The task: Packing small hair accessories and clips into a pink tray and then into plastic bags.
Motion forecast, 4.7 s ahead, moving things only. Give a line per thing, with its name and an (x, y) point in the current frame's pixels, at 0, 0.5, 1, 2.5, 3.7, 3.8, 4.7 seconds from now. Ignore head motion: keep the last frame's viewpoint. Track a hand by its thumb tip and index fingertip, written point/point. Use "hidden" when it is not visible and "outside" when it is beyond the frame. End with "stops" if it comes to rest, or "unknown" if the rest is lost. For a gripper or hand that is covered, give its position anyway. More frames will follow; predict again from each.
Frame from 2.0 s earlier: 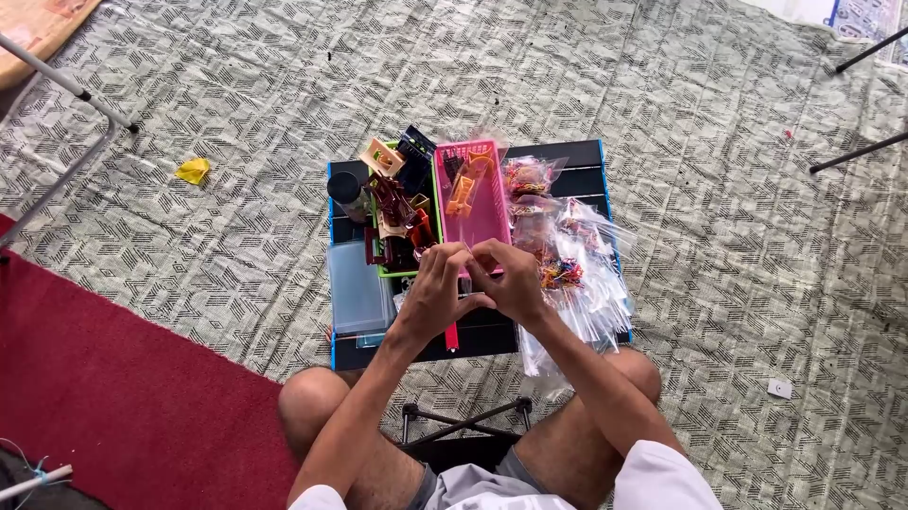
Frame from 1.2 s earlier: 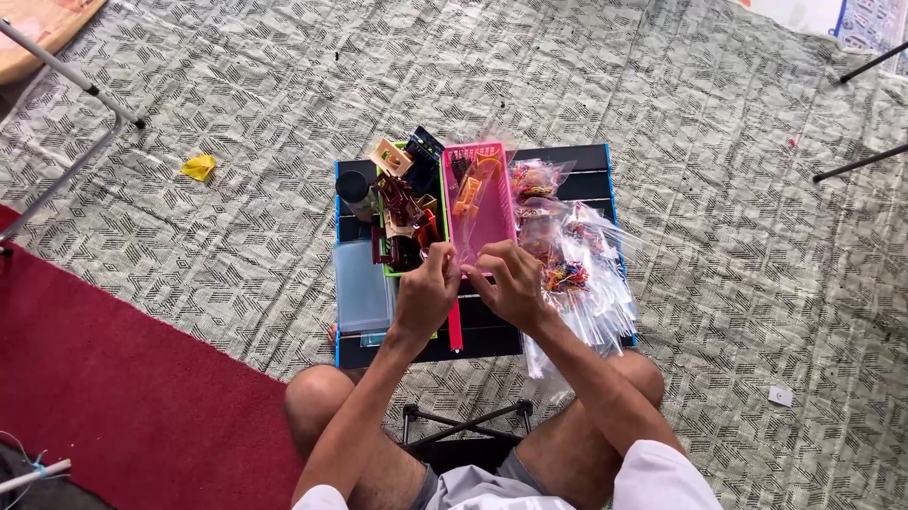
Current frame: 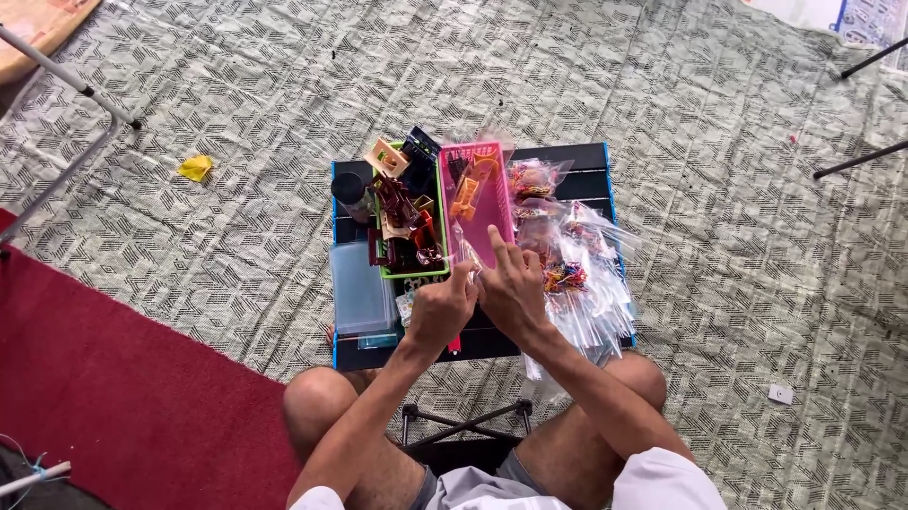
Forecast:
clear plastic bag: (470, 255) (472, 270) (470, 276) (461, 266) (472, 270) (474, 267) (476, 281)
left hand: (466, 280)/(472, 273) (480, 283)/(475, 266) (458, 267)/(456, 268) (433, 253)/(439, 255) (477, 306)/(466, 259) (470, 303)/(469, 244) (475, 295)/(471, 256)
right hand: (485, 273)/(480, 263) (483, 271)/(469, 264) (476, 280)/(458, 273) (479, 292)/(461, 269) (485, 282)/(468, 268) (489, 276)/(466, 261) (464, 299)/(459, 269)

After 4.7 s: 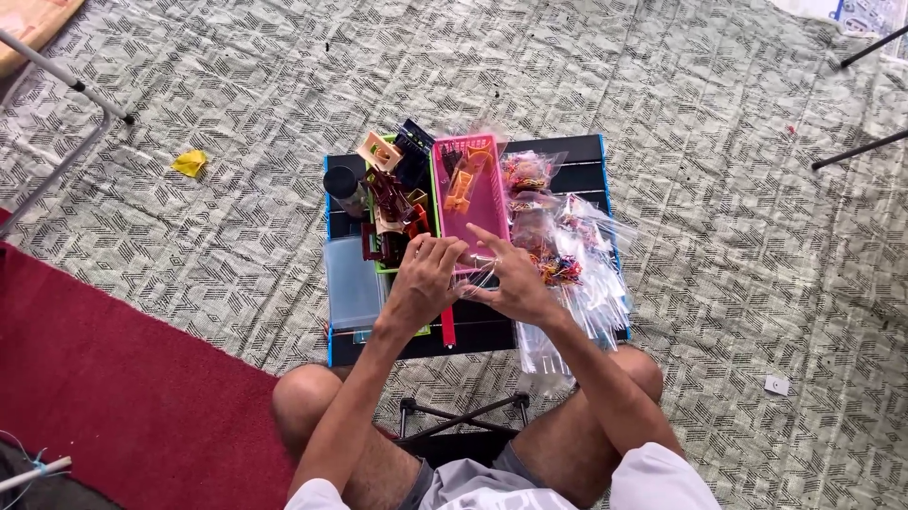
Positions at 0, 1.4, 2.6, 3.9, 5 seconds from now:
clear plastic bag: (471, 273) (345, 233) (402, 244) (439, 256) (452, 233)
dark red hair claw clip: hidden (421, 249) (460, 233) (450, 257) (454, 244)
left hand: (471, 287)/(465, 247) (363, 231)/(341, 208) (413, 249)/(400, 227) (464, 263)/(444, 241) (449, 259)/(444, 259)
right hand: (459, 291)/(454, 261) (430, 254)/(423, 241) (482, 229)/(465, 213) (458, 257)/(451, 231) (458, 249)/(464, 233)

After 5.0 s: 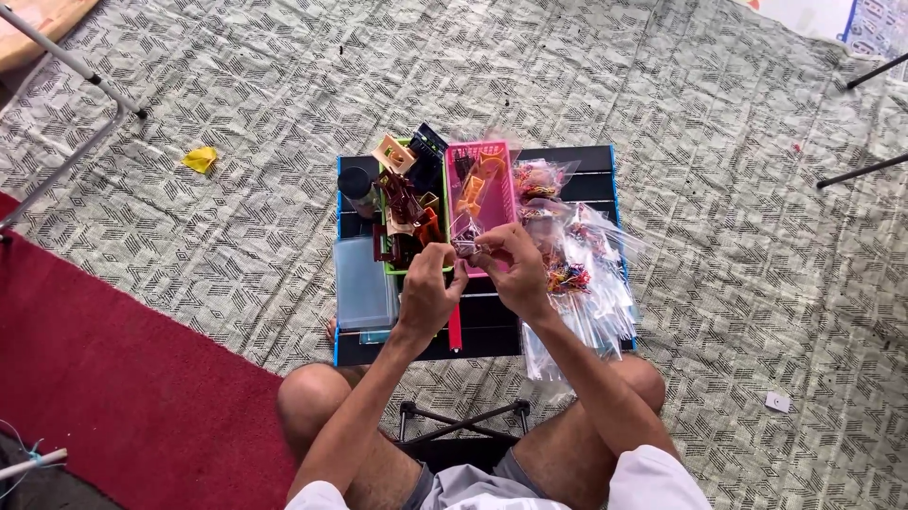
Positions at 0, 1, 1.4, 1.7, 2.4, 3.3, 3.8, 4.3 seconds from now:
clear plastic bag: (465, 238) (474, 242) (473, 245) (475, 261) (482, 278) (483, 263) (462, 270) (454, 258)
dark red hair claw clip: (467, 249) (475, 250) (472, 246) (469, 261) (471, 275) (471, 256) (453, 259) (447, 255)
left hand: (461, 264)/(457, 264) (483, 275)/(488, 277) (482, 282)/(496, 281) (463, 259)/(460, 240) (467, 256)/(468, 257) (446, 238)/(415, 216) (427, 238)/(446, 234) (435, 242)/(447, 233)
right hand: (471, 254)/(477, 238) (478, 256)/(487, 228) (484, 257)/(486, 233) (485, 251)/(477, 250) (479, 265)/(477, 251) (470, 271)/(476, 236) (462, 274)/(469, 250) (460, 269)/(479, 230)

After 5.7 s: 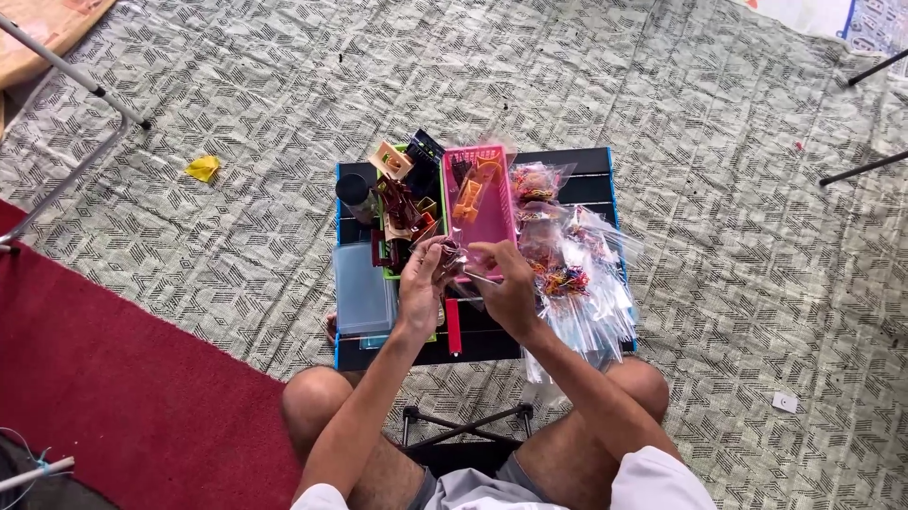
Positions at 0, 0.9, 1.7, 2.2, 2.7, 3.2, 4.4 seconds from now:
clear plastic bag: (461, 266) (470, 266) (478, 264) (476, 263) (478, 271) (477, 274) (471, 250)
left hand: (435, 248)/(441, 239) (441, 252)/(441, 252) (462, 265)/(454, 239) (468, 271)/(457, 247) (470, 269)/(468, 251) (469, 275)/(462, 251) (450, 251)/(434, 230)
right hand: (464, 266)/(471, 248) (464, 278)/(470, 250) (473, 265)/(483, 262) (474, 273)/(482, 262) (477, 277)/(479, 263) (473, 279)/(477, 266) (536, 236)/(518, 236)

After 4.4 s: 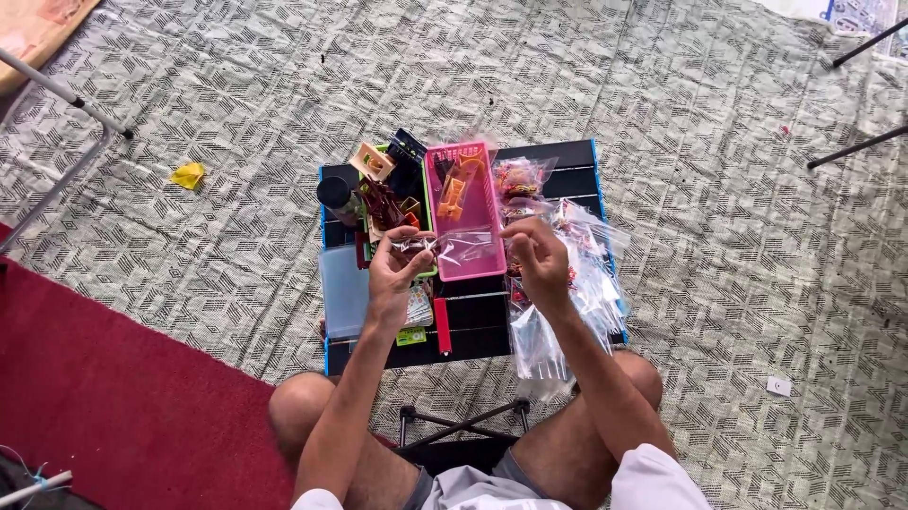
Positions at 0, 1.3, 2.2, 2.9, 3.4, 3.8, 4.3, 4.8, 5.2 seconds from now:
clear plastic bag: (454, 248) (462, 245) (448, 255) (477, 215) (476, 201) (475, 193) stops
dark red hair claw clip: (421, 248) (443, 257) (444, 272) (477, 226) (479, 215) (475, 207) (472, 200) stops
left hand: (432, 251)/(417, 230) (446, 263)/(436, 239) (424, 247)/(429, 255) (418, 242)/(418, 235) (429, 247)/(428, 240) (431, 250)/(430, 244) (437, 252)/(435, 249) (437, 254)/(435, 251) (413, 250)/(415, 249)
right hand: (518, 232)/(501, 232) (503, 228)/(507, 203) (445, 290)/(442, 254) (472, 245)/(482, 231) (477, 227)/(490, 221) (478, 221)/(489, 221) (463, 235)/(477, 239) (465, 231)/(467, 210) (456, 236)/(466, 242)

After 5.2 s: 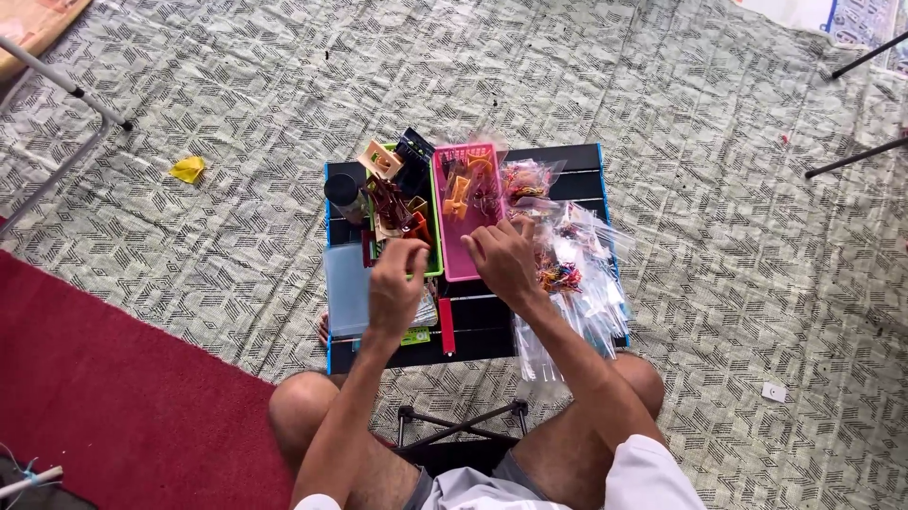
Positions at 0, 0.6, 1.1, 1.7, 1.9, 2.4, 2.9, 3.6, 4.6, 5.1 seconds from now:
clear plastic bag: hidden (358, 287) (358, 287) (351, 282) (353, 286) (356, 286) (356, 285) (332, 276) (443, 255) (444, 252)
left hand: (423, 250)/(424, 250) (348, 296)/(318, 282) (321, 276)/(326, 284) (329, 281)/(338, 293) (341, 272)/(343, 285) (346, 292)/(350, 299) (338, 284)/(344, 292) (300, 248)/(309, 256) (438, 254)/(438, 241) (426, 239)/(421, 240)
right hand: (464, 237)/(474, 244) (442, 278)/(460, 279) (443, 278)/(457, 280) (440, 278)/(454, 277) (440, 280)/(452, 279) (441, 280)/(454, 278) (442, 280)/(452, 276) (440, 277)/(454, 277) (453, 260)/(452, 257) (460, 251)/(458, 250)

